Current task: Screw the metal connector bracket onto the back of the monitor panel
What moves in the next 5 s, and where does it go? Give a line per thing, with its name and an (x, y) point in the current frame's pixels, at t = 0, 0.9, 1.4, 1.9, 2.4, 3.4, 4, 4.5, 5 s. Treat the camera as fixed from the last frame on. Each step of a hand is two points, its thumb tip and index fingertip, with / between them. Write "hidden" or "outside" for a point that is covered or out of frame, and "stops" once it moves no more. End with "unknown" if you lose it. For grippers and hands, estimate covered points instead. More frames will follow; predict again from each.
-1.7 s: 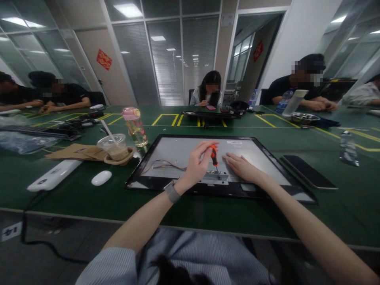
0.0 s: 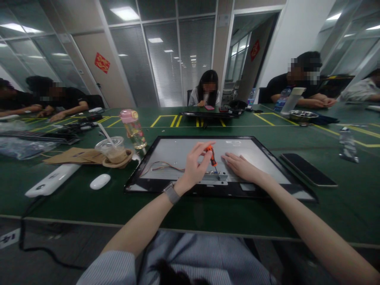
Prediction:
orange and black screwdriver: (213, 160) (213, 161) (214, 161) (214, 161) (213, 161) (211, 158) (214, 158) (208, 153) (204, 155)
left hand: (211, 151)/(215, 144) (208, 153)/(216, 144) (208, 155)/(216, 145) (214, 156)/(218, 147) (211, 153)/(216, 143) (214, 154)/(214, 139) (217, 157)/(218, 144) (208, 148)/(202, 130) (215, 153)/(209, 142)

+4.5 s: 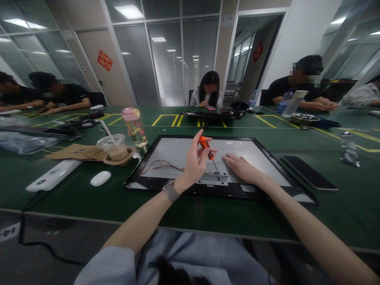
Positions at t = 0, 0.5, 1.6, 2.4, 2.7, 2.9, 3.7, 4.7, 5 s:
orange and black screwdriver: (209, 153) (204, 155) (205, 155) (202, 153) (200, 152) (201, 153) (200, 154) (203, 154) (205, 154)
left hand: (208, 149)/(204, 130) (215, 153)/(211, 142) (213, 152)/(212, 145) (201, 142)/(207, 144) (208, 145)/(207, 148) (200, 142)/(206, 145) (198, 144)/(206, 144) (204, 150)/(211, 149) (207, 150)/(215, 148)

